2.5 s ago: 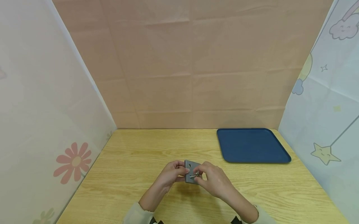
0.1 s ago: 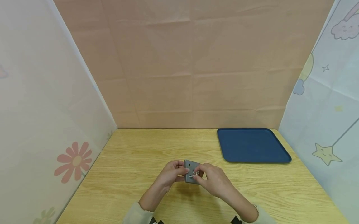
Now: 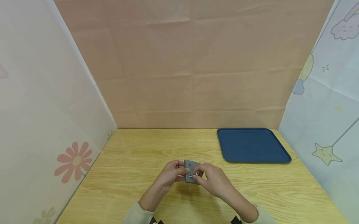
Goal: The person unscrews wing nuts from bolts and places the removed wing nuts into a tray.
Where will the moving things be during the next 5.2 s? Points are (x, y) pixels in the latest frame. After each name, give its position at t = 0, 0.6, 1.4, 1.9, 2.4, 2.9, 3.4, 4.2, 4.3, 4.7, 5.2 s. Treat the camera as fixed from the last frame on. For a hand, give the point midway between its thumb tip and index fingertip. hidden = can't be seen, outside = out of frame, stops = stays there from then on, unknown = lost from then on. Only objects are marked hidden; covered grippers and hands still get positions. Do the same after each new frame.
right hand: (196, 180) (196, 180) (196, 179) (197, 179) (195, 176) (197, 179) (198, 180) (196, 179) (196, 179) (197, 179) (197, 172)

